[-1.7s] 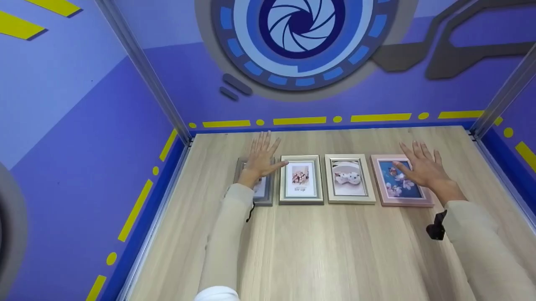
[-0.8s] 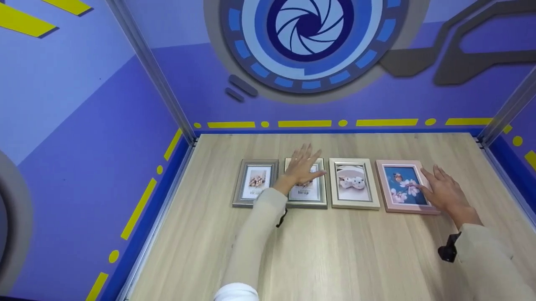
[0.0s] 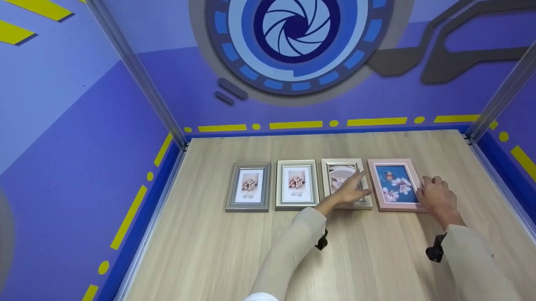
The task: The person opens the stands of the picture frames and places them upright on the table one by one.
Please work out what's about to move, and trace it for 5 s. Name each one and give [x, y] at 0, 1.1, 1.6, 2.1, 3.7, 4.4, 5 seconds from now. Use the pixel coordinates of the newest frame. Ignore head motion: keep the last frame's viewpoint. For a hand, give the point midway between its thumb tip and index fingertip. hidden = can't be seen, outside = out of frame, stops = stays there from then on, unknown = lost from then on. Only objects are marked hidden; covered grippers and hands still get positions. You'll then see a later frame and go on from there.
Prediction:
pink picture frame with blue blossom photo: [396, 185] [395, 184] [395, 184] [395, 184] [399, 177] [367, 168] [345, 169]
left hand: [371, 183] [383, 193] [391, 196] [396, 198] [380, 181] [347, 177] [330, 178]
right hand: [424, 187] [421, 191] [421, 192] [421, 193] [422, 186] [386, 176] [367, 175]

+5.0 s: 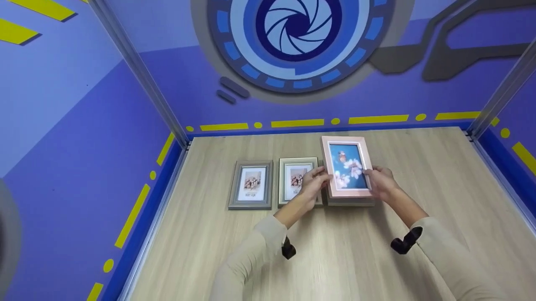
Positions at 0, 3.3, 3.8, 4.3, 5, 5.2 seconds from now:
pink picture frame with blue blossom photo: [348, 166] [353, 167] [355, 169] stops
left hand: [332, 176] [348, 185] [345, 187] [340, 183] [340, 180] [342, 176]
right hand: [369, 172] [351, 180] [353, 181] stops

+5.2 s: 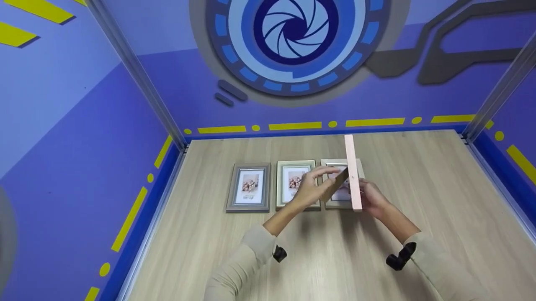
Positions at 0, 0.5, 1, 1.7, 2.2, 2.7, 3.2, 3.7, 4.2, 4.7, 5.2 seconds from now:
pink picture frame with blue blossom photo: [353, 172] [355, 174] [363, 170] [377, 165] [395, 163] [401, 164] [406, 167] stops
left hand: [340, 178] [347, 184] [348, 185] [355, 177] [369, 172] [380, 177] [385, 177] [384, 180] [386, 180] [377, 183] [353, 188]
right hand: [354, 185] [361, 182] [374, 175] [400, 167] [419, 167] [428, 167] [432, 169] [436, 170] [436, 172] [438, 181] [408, 196]

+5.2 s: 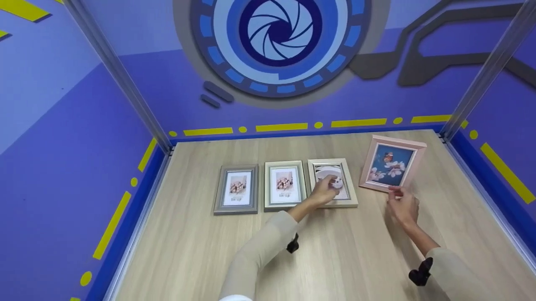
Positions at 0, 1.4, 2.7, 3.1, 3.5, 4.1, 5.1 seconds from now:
left hand: [340, 187] [324, 197] [330, 197] [330, 195] [320, 191] [317, 191] [314, 190]
right hand: [392, 193] [344, 180] [350, 178] [353, 176] [354, 175] [354, 173] [347, 175]

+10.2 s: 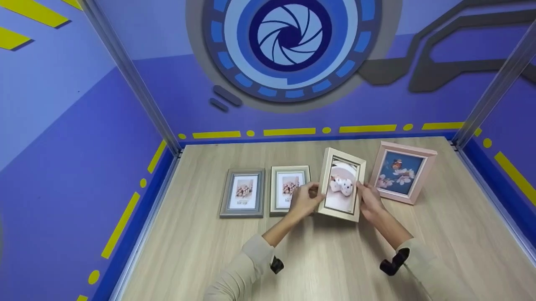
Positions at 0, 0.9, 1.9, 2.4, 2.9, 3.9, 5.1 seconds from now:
cream picture frame with white plush photo: [342, 185] [342, 174] [343, 167] stops
left hand: [327, 194] [323, 186] [325, 177] [326, 178] [324, 177] [282, 183] [281, 200]
right hand: [356, 184] [365, 172] [368, 168] [369, 170] [368, 176] [341, 202] [305, 194]

